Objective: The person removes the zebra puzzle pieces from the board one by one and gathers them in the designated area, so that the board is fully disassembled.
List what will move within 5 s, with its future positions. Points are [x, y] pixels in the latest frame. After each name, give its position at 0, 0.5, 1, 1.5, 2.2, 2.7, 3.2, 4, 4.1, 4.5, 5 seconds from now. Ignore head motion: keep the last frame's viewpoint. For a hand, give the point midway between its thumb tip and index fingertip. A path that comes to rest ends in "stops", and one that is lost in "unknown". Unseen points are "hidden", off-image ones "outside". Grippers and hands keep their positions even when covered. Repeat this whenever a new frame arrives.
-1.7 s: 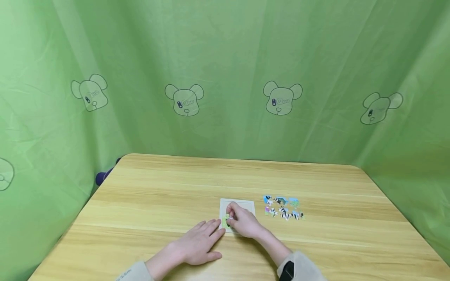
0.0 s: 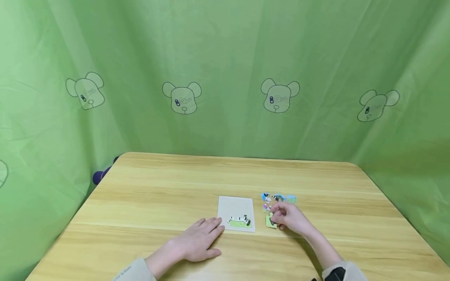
puzzle piece with zebra belly and grass: [236, 221] [236, 221] [236, 221] [236, 221] [235, 221] [235, 221] [238, 219] [269, 215] [273, 215] [285, 222] [284, 223]
right hand: [280, 214] [280, 215] [275, 212] [253, 213] [249, 220] [249, 219] [251, 216] [282, 213] [286, 214] [296, 218] [296, 218]

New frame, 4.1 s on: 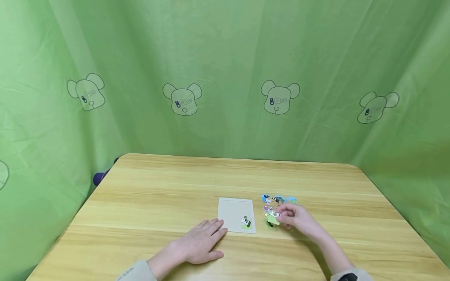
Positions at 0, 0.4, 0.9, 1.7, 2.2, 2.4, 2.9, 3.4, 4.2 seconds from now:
puzzle piece with zebra belly and grass: [273, 217] [285, 223] stops
right hand: [286, 215] [296, 219] [296, 220] [279, 208] [259, 214] [257, 217] [255, 220] [262, 215] unknown

